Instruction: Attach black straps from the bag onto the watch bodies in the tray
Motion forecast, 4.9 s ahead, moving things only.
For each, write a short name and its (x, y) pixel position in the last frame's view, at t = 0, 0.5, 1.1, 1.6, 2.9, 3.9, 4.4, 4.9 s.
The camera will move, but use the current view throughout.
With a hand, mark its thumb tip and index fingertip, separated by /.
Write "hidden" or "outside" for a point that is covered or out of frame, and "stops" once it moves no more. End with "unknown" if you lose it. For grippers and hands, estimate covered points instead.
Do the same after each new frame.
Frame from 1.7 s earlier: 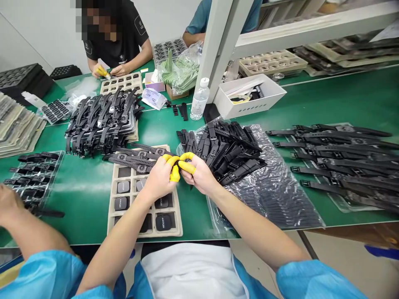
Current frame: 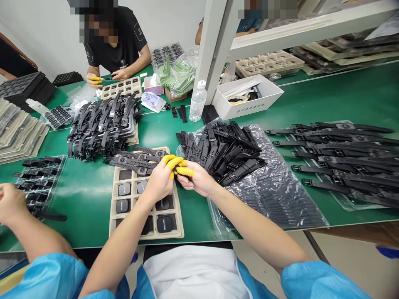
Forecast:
black watch with straps: (176, 167) (176, 167) (176, 169) (175, 168) (154, 166) (126, 172) stops
black watch strap pair: hidden hidden hidden hidden hidden (211, 144) (195, 144) (199, 150)
left hand: (170, 170)/(182, 159) (173, 174)/(180, 159) (172, 176)/(179, 163) (174, 174)/(181, 161) (126, 172)/(132, 168) (119, 168)/(116, 170) (144, 183)/(144, 181) (159, 190)/(160, 190)
right hand: (175, 168)/(178, 170) (176, 168)/(179, 169) (175, 169)/(181, 171) (174, 170)/(180, 170) (173, 170)/(172, 170) (205, 143)/(207, 135) (197, 146)/(199, 142) (197, 152)/(200, 149)

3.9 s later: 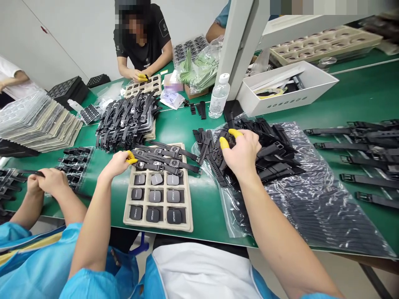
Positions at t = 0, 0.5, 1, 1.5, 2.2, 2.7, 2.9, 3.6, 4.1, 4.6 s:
black square watch body: (173, 179) (173, 179) (174, 178) (178, 153) (189, 161) (190, 160) (192, 159) (190, 162) (188, 158) (154, 145)
black watch strap pair: (231, 141) (212, 140) (215, 146) (210, 152) (201, 172) (200, 171) (202, 172) (202, 172) (206, 173) (180, 163)
left hand: (136, 160)/(133, 162) (158, 175)/(157, 173) (172, 184)/(172, 184) (178, 160)/(180, 155) (182, 165)/(196, 154) (182, 164)/(195, 152) (187, 166)/(196, 152) (186, 168)/(194, 160) (191, 162)/(192, 155) (155, 138)/(152, 142)
right hand: (224, 140)/(227, 132) (213, 142)/(216, 139) (212, 148)/(216, 146) (205, 147)/(207, 147) (189, 166)/(191, 172) (192, 160)/(195, 166) (193, 160)/(197, 165) (190, 163)/(197, 169) (195, 155)/(197, 164) (187, 165)/(190, 177)

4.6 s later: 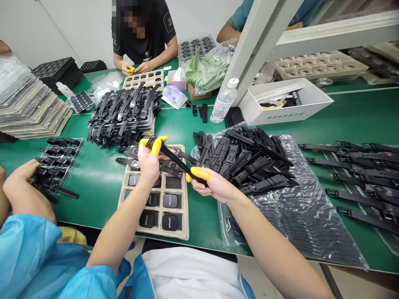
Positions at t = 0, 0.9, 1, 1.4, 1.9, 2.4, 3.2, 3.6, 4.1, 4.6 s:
black square watch body: (155, 144) (191, 164) (192, 164) (193, 164) (191, 166) (170, 161) (172, 179) stops
black square watch body: (156, 181) (156, 181) (156, 181) (156, 181) (156, 181) (156, 181) (156, 181) (156, 181) (153, 180) (170, 157)
black watch strap pair: (182, 165) (202, 174) (202, 175) (204, 173) (202, 174) (188, 169) (192, 187) stops
left hand: (159, 137)/(153, 140) (184, 167)/(197, 157) (183, 167)/(197, 156) (189, 168)/(199, 156) (188, 171)/(198, 161) (157, 160)/(165, 154) (151, 175)/(153, 174) (151, 181)/(148, 183) (151, 180)/(148, 181) (168, 163)/(172, 158)
right hand: (190, 169)/(191, 181) (194, 168)/(196, 171) (194, 167)/(197, 170) (197, 165)/(199, 169) (193, 168)/(197, 171) (190, 170)/(190, 175) (197, 165)/(194, 164) (206, 156)/(204, 150) (199, 153)/(202, 152) (206, 153)/(206, 149)

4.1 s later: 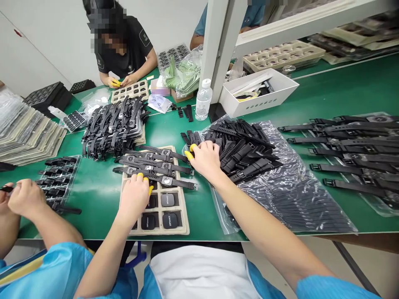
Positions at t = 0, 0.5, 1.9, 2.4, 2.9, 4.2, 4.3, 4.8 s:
black square watch body: (150, 184) (159, 160) (181, 163) stops
black watch strap pair: (195, 149) (195, 144) (188, 173) (190, 172) (189, 172) (189, 175) (190, 175) (189, 169)
left hand: (147, 185)/(145, 187) (158, 166)/(160, 161) (174, 167)/(185, 155) (177, 168)/(186, 153) (178, 167)/(185, 157) (174, 168)/(186, 156) (175, 169)/(187, 158) (180, 168)/(188, 154)
right hand: (189, 152)/(192, 151) (195, 151)/(196, 148) (182, 166)/(184, 170) (184, 162)/(188, 167) (182, 164)/(187, 169) (180, 168)/(184, 172) (181, 168)/(185, 172) (183, 163)/(188, 168)

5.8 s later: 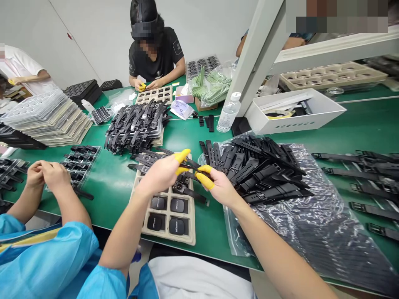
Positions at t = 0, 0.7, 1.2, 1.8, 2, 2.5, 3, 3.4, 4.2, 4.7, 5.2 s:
black square watch body: (185, 163) (162, 184) stops
black square watch body: hidden hidden hidden hidden hidden (140, 181) (190, 160) (197, 161) (197, 161) (199, 164) (202, 169)
black watch strap pair: (201, 172) (178, 189) (177, 190) (177, 190) (177, 190) (177, 190) (177, 190) hidden hidden hidden hidden
black watch strap pair: hidden hidden hidden (221, 163) (215, 157) (213, 168) (222, 166) (220, 170) (217, 170) (214, 174) (207, 180)
left hand: (176, 167)/(189, 152) (144, 177)/(150, 178) (137, 189)/(138, 188) (143, 185)/(140, 186) (142, 185)/(139, 187) (139, 184)/(138, 184) (195, 161)/(192, 158) (198, 166)/(200, 159) (192, 167)/(202, 157) (193, 171)/(204, 159) (195, 174)/(209, 165)
right hand: (196, 173)/(194, 174) (180, 191)/(180, 188) (215, 167)/(215, 163) (220, 168)/(218, 164) (216, 164)/(216, 156) (200, 176)/(206, 157) (211, 165)/(214, 150) (207, 172)/(214, 171) (213, 163)/(211, 164) (214, 163)/(212, 171) (198, 177)/(201, 182)

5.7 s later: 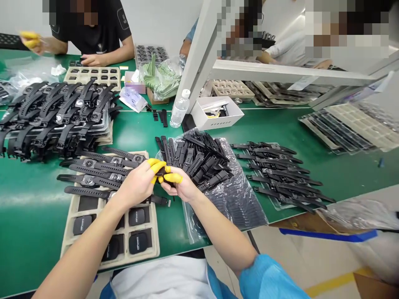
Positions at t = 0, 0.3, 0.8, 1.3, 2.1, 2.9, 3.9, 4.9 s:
black square watch body: (160, 171) (161, 173) (163, 173) (163, 177) (159, 170) (142, 159) (157, 171) (158, 169)
black watch strap pair: (171, 180) (169, 182) (169, 186) (172, 187) (173, 189) (162, 172) (167, 179) (169, 177)
left hand: (149, 176)/(166, 165) (152, 176)/(165, 168) (156, 177)/(165, 167) (161, 185)/(157, 176) (158, 173)/(160, 169) (146, 158)/(145, 151) (150, 175)/(162, 164) (158, 174)/(166, 160)
right hand: (164, 176)/(161, 179) (162, 178)/(162, 181) (164, 176)/(163, 177) (160, 178)/(163, 181) (167, 168)/(161, 176) (163, 167)/(164, 170) (158, 173)/(160, 176) (163, 167)/(164, 171)

